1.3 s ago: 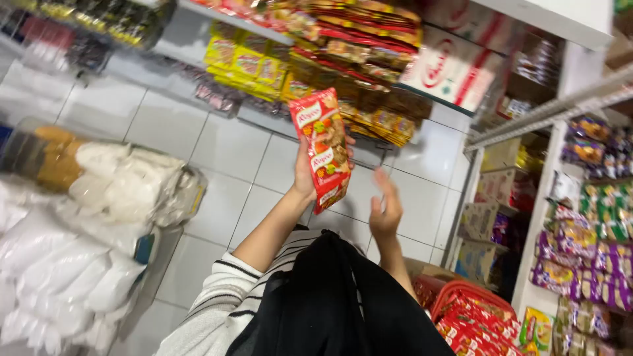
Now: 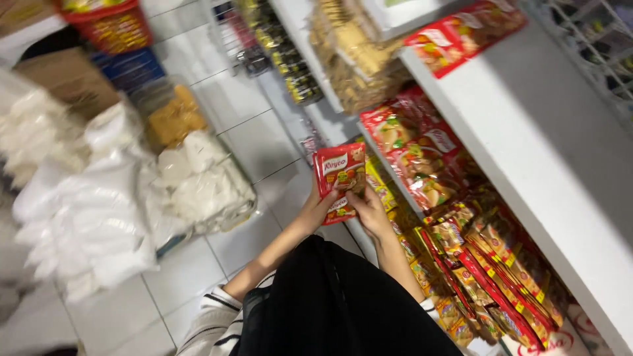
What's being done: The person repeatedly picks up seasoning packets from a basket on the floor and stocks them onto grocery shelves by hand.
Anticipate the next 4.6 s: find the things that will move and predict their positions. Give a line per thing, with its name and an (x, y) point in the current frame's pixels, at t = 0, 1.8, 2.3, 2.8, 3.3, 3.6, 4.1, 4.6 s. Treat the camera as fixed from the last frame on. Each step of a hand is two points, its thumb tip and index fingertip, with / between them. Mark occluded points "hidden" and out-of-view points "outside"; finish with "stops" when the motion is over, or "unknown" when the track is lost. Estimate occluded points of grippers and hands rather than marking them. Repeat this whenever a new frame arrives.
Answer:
red Royco seasoning packet strip: (339, 181) (450, 21) (444, 51) (415, 41) (397, 117) hidden hidden hidden
left hand: (337, 191)/(328, 162) (389, 56)/(408, 30) (384, 46)/(403, 20) (354, 50)/(375, 26) (307, 223)/(322, 221) (303, 346)/(317, 355) outside outside
right hand: (351, 194)/(349, 179) (509, 10)/(520, 15) (415, 63)/(430, 66) (386, 67)/(400, 60) (320, 245)/(335, 242) outside outside outside

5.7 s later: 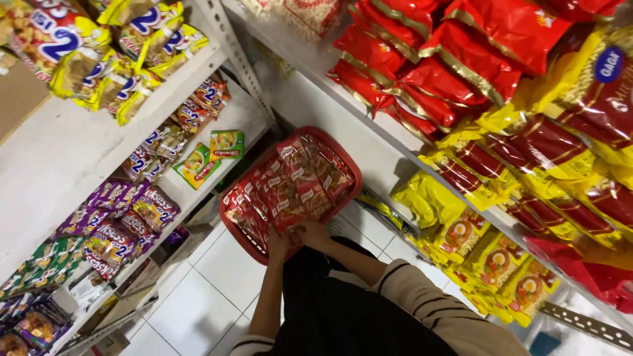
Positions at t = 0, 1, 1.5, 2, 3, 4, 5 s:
red Royco seasoning packet strip: (288, 193) (288, 278) (319, 302) outside outside outside hidden
left hand: (290, 225)/(278, 221) (278, 265)/(295, 252) (311, 301)/(337, 283) (379, 351)/(396, 331) outside outside outside
right hand: (294, 229)/(293, 224) (299, 301)/(311, 278) (312, 335)/(322, 304) outside/(439, 355) outside outside outside

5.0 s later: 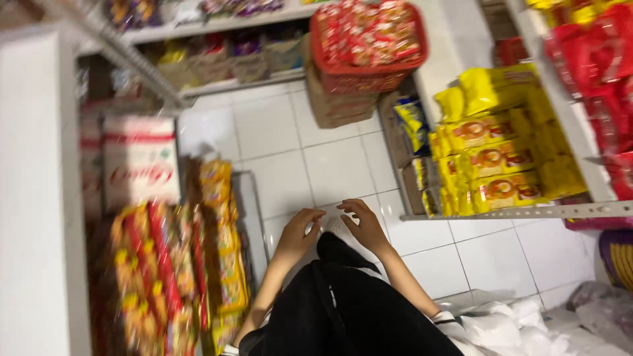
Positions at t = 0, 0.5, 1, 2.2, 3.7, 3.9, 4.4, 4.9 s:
red Royco seasoning packet strip: hidden hidden hidden outside (359, 11) (370, 13) (368, 1) (284, 35)
left hand: (320, 225)/(325, 213) (343, 126)/(348, 120) (331, 34)/(334, 35) outside/(342, 5) (347, 25)/(355, 1) (356, 29)/(374, 38) (342, 2)/outside (257, 27)/(280, 9)
right hand: (341, 217)/(338, 207) (363, 124)/(362, 114) (358, 24)/(359, 17) outside/(347, 3) (374, 19)/(394, 8) (386, 6)/outside (339, 52)/(342, 24) (356, 81)/(350, 65)

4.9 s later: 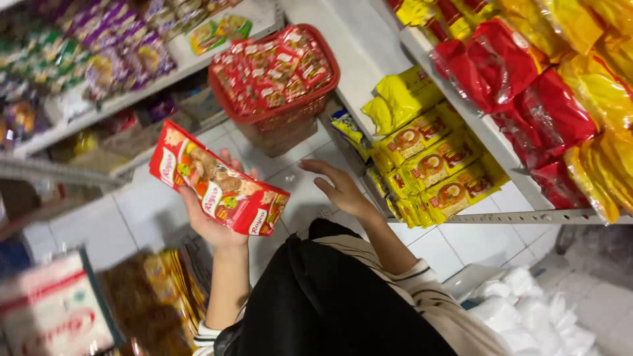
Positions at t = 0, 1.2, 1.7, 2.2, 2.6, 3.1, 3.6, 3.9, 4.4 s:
red Royco seasoning packet strip: (220, 183) outside outside outside stops
left hand: (185, 186)/(209, 153) outside outside outside outside outside (337, 242)/(329, 222) (318, 169)/(312, 153) (327, 101)/(321, 86)
right hand: (318, 186)/(308, 168) outside unknown

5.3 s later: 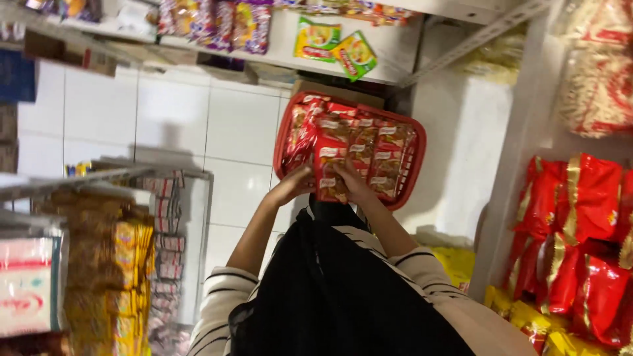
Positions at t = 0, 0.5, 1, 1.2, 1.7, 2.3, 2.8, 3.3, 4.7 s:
red Royco seasoning packet strip: (332, 158) (164, 295) outside outside outside outside outside outside hidden
left hand: (304, 168)/(314, 167) (142, 319)/(153, 287) outside outside outside outside outside outside outside
right hand: (335, 167)/(336, 155) (159, 297)/(153, 271) outside outside outside outside outside outside outside

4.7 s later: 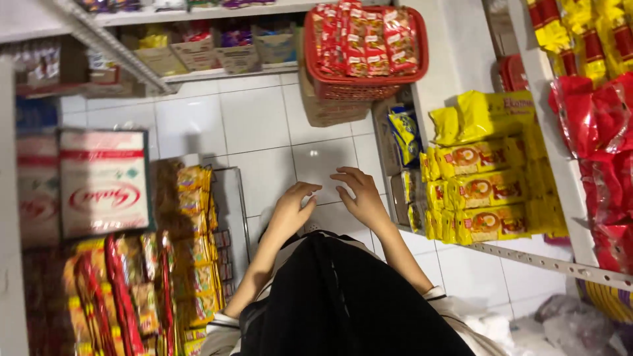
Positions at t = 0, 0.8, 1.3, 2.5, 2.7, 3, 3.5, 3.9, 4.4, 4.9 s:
red Royco seasoning packet strip: (354, 43) (354, 43) (342, 53) (273, 167) (276, 226) (284, 291) (244, 305) outside outside outside
left hand: (316, 197)/(320, 186) (333, 59)/(333, 48) (336, 48)/(330, 42) (269, 165)/(264, 137) (270, 251)/(258, 213) (283, 344)/(251, 312) outside outside outside outside
right hand: (337, 190)/(332, 177) (329, 58)/(329, 50) (335, 45)/(343, 13) (269, 149)/(246, 144) (315, 239)/(290, 240) (306, 251)/(287, 254) (222, 294)/(199, 299) outside outside outside

